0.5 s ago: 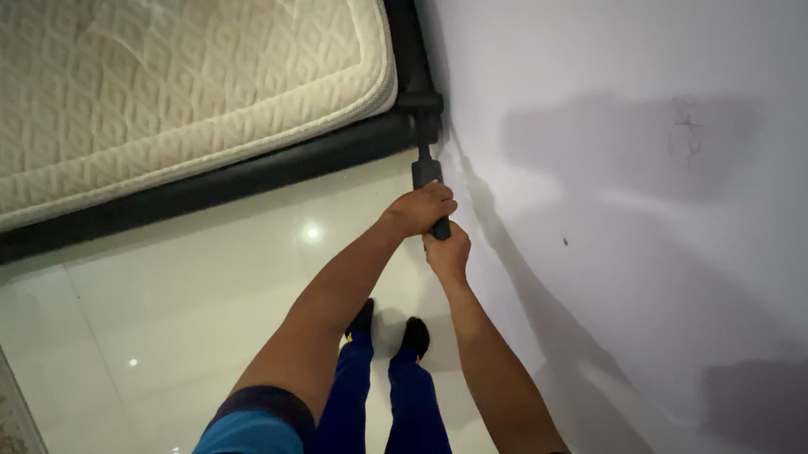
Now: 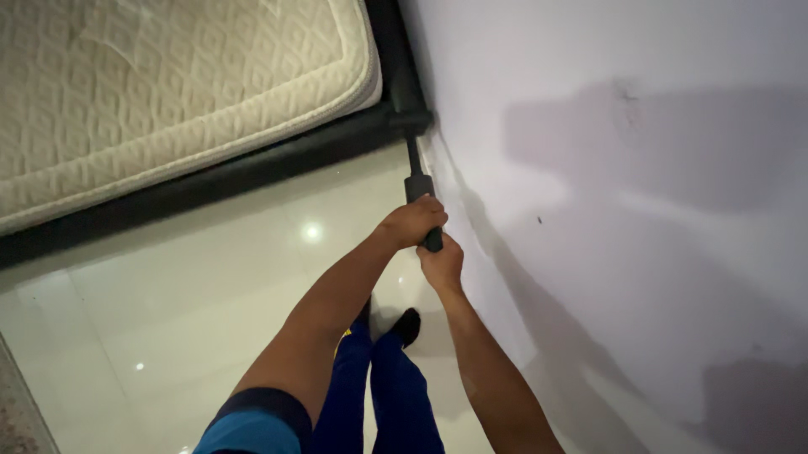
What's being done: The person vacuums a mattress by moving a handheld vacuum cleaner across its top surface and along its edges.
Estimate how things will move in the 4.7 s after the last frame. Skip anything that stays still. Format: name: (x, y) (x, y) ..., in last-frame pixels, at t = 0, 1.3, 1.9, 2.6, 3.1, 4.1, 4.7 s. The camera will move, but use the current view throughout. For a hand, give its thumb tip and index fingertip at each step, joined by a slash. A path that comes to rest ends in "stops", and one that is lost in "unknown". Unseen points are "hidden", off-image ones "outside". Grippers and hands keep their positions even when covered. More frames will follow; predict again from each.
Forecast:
black handheld vacuum cleaner: (419, 188) (414, 95) (399, 37) (425, 126) (420, 116) outside outside
left hand: (430, 229)/(437, 226) (431, 153)/(439, 149) (420, 100)/(425, 98) (442, 181)/(448, 178) (439, 173)/(447, 167) (407, 36)/(410, 38) outside
right hand: (420, 245)/(426, 241) (416, 169)/(423, 172) (400, 119)/(408, 123) (424, 195)/(435, 199) (423, 191)/(434, 191) (388, 57)/(400, 59) (374, 4)/(389, 5)

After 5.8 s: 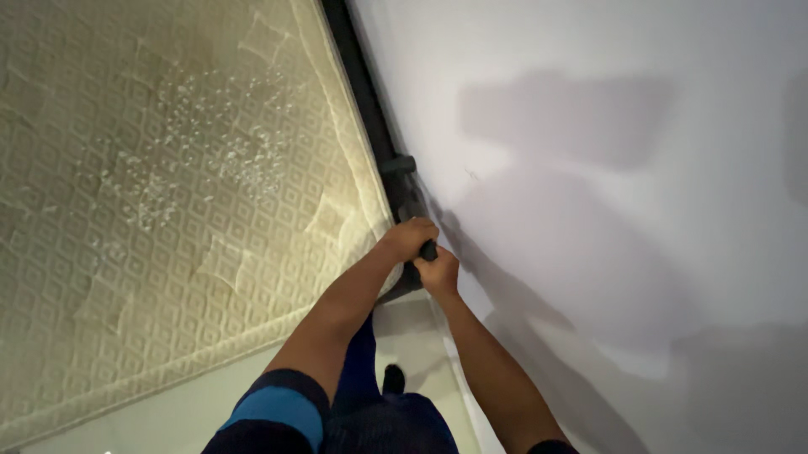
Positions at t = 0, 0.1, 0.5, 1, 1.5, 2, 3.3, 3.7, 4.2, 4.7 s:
black handheld vacuum cleaner: (412, 209) (414, 216) (425, 248) (437, 286) (450, 318) (451, 331) (427, 342) (405, 360) (392, 364) (378, 359)
left hand: (426, 243)/(429, 242) (427, 251)/(433, 248) (434, 287)/(440, 281) (448, 321)/(454, 316) (461, 349)/(465, 346) (463, 364)/(466, 363) (436, 372)/(440, 371) (412, 391)/(414, 392) (397, 391)/(402, 392) (389, 389)/(393, 388)
right hand: (415, 257)/(422, 253) (420, 265)/(427, 264) (430, 297)/(439, 296) (442, 333)/(450, 332) (454, 367)/(461, 364) (454, 381)/(462, 380) (427, 388)/(431, 396) (405, 410)/(407, 415) (389, 410)/(393, 410) (379, 408)/(385, 406)

